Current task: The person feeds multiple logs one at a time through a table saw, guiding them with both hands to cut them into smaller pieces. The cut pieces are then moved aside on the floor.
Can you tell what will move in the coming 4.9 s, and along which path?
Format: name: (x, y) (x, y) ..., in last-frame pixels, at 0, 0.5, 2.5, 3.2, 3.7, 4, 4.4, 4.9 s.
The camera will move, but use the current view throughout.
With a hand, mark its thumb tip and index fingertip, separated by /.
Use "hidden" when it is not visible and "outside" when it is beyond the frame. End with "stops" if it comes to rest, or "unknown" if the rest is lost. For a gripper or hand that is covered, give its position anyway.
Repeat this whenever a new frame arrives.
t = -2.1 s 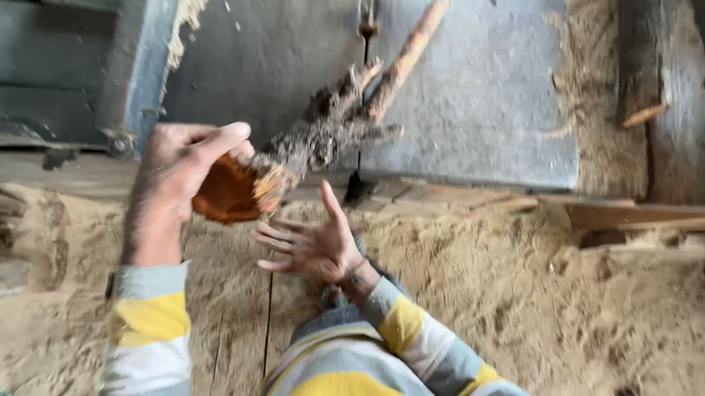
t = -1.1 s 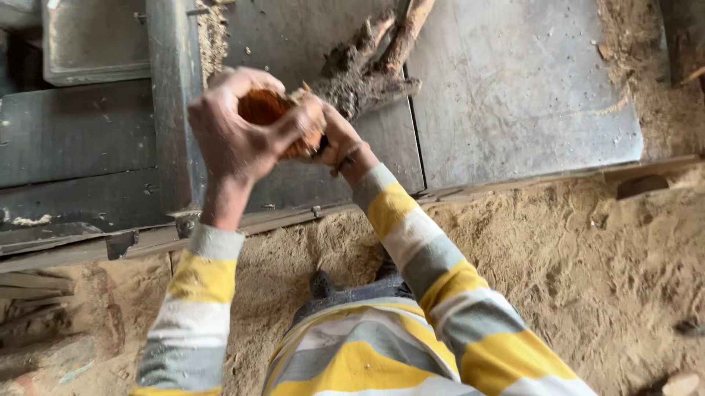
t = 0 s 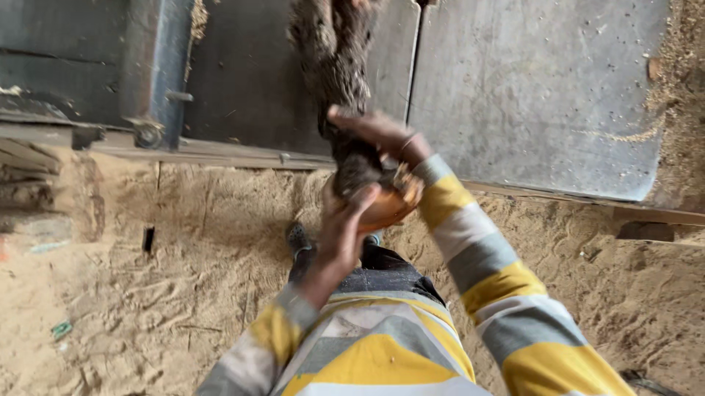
gnarled dark log with orange cut end: (347, 105) (369, 84) outside outside hidden hidden hidden hidden
thick log with cracked grey bark: hidden hidden hidden hidden outside outside outside (459, 6)
left hand: (372, 195)/(341, 174) (430, 142)/(386, 122) unknown
right hand: (340, 118)/(349, 142) (461, 86)/(465, 89) outside outside outside (642, 63)/(699, 31) (625, 34)/(627, 34) (358, 120)/(394, 125)

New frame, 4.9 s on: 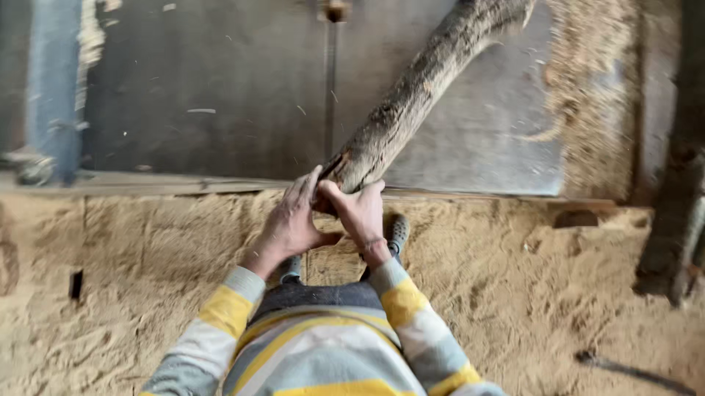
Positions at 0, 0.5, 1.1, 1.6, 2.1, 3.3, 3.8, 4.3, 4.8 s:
thick log with cracked grey bark: (424, 86) (305, 119) (313, 67) (313, 39) hidden hidden hidden hidden hidden
long straight grey-brown log: (681, 176) (681, 176) (681, 176) (681, 176) (681, 176) (445, 142) (429, 170) (510, 181) (491, 150)
left hand: (336, 233)/(313, 169) (276, 230)/(243, 194) (293, 170)/(249, 143) (302, 90)/(260, 64) (308, 111)/(278, 90) (404, 232)/(403, 247) (393, 299)/(368, 276) (459, 334)/(424, 305) (518, 318)/(491, 287)
right hand: (325, 185)/(363, 182) (258, 188)/(332, 156) (276, 122)/(343, 100) (315, 100)/(334, 89) (566, 251)/(585, 251) (396, 240)/(416, 228) (374, 250)/(394, 236) (432, 289)/(436, 275) (480, 275)/(483, 255)

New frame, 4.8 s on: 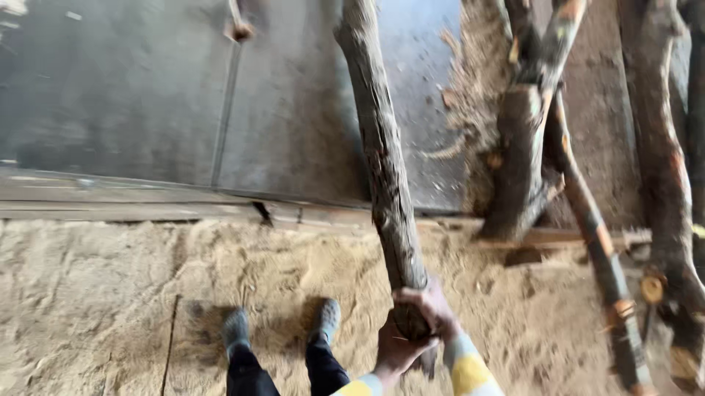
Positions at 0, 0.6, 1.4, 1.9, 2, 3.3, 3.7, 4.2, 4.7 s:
long straight grey-brown log: (383, 160) (176, 288) outside outside outside outside outside outside outside
left hand: (436, 339)/(411, 307) outside/(276, 380) outside outside outside outside outside outside outside
right hand: (396, 294)/(403, 274) (236, 387)/(259, 359) outside outside outside outside outside outside outside/(13, 363)

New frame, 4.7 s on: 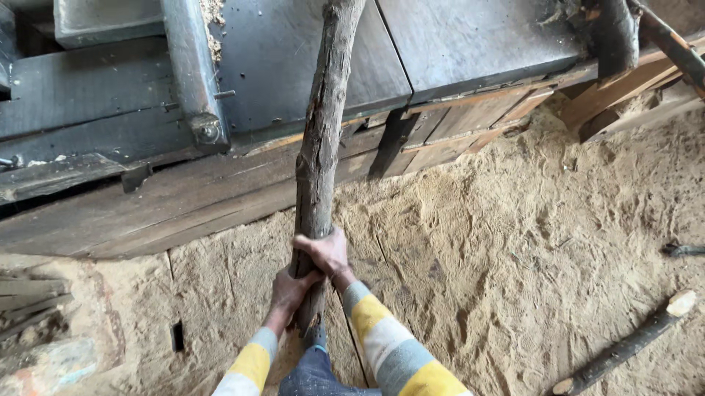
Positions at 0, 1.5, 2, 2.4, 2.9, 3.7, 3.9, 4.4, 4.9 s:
long straight grey-brown log: (319, 148) (422, 93) (371, 39) (357, 31) (326, 38) hidden hidden hidden hidden
thick knobby log with branch stubs: (615, 38) (615, 38) (615, 38) (615, 38) (615, 38) (615, 38) (615, 38) outside outside
left hand: (321, 271)/(312, 267) (479, 191)/(419, 160) (396, 117)/(354, 91) (337, 117)/(308, 91) (322, 79)/(290, 66) (354, 61)/(318, 52) (434, 101)/(416, 83) (558, 119)/(527, 125) (555, 72)/(547, 94)
right hand: (296, 236)/(308, 224) (441, 156)/(435, 130) (374, 90)/(378, 81) (328, 98)/(352, 73) (309, 80)/(334, 54) (507, 81)/(513, 74) (568, 93)/(607, 80) (576, 97)/(576, 101) (559, 96)/(554, 84)

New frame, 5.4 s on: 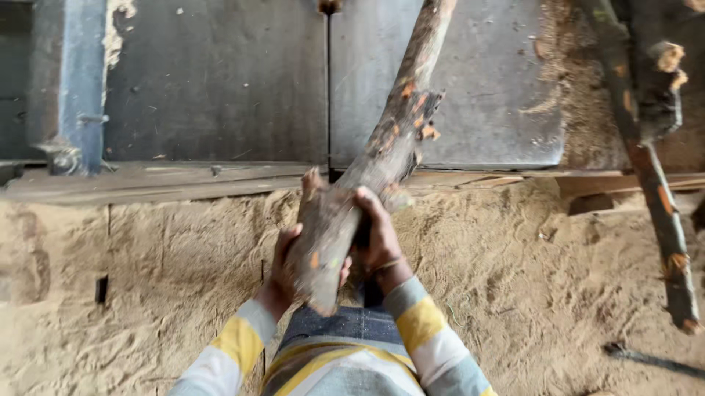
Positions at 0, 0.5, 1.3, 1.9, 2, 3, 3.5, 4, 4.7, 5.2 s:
thick knobby log with branch stubs: (380, 160) (312, 166) (237, 118) (263, 84) (259, 61) (294, 95) (340, 43) (346, 27) (381, 5) hidden
left hand: (294, 222)/(347, 237) (227, 253)/(256, 251) (161, 180)/(190, 179) (185, 139)/(210, 143) (174, 100)/(203, 100) (304, 173)/(363, 178) (398, 153)/(345, 112) (401, 124)/(348, 93) (396, 67)/(381, 52) unknown
right hand: (363, 189)/(345, 186) (291, 200)/(279, 199) (262, 136)/(253, 127) (277, 103)/(264, 95) (286, 68)/(263, 58) (330, 206)/(354, 154) (369, 129)/(382, 78) (374, 111)/(381, 60) (375, 48)/(404, 8) (536, 208)/(567, 194)

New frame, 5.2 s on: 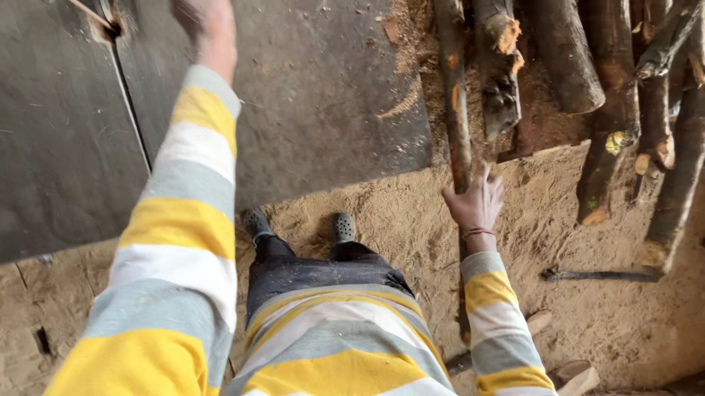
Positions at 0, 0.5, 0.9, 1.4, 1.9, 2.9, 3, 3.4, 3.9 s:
thin branch with orange patches: (458, 132) (429, 144) (197, 218) outside outside outside outside (111, 161) (115, 124)
right hand: (445, 182)/(475, 161) (419, 164)/(424, 165) (253, 186)/(259, 192) (195, 316)/(202, 319) (175, 322)/(182, 324) (114, 184)/(150, 161) (167, 211)/(195, 183) (266, 193)/(274, 165) (272, 183)/(281, 152)

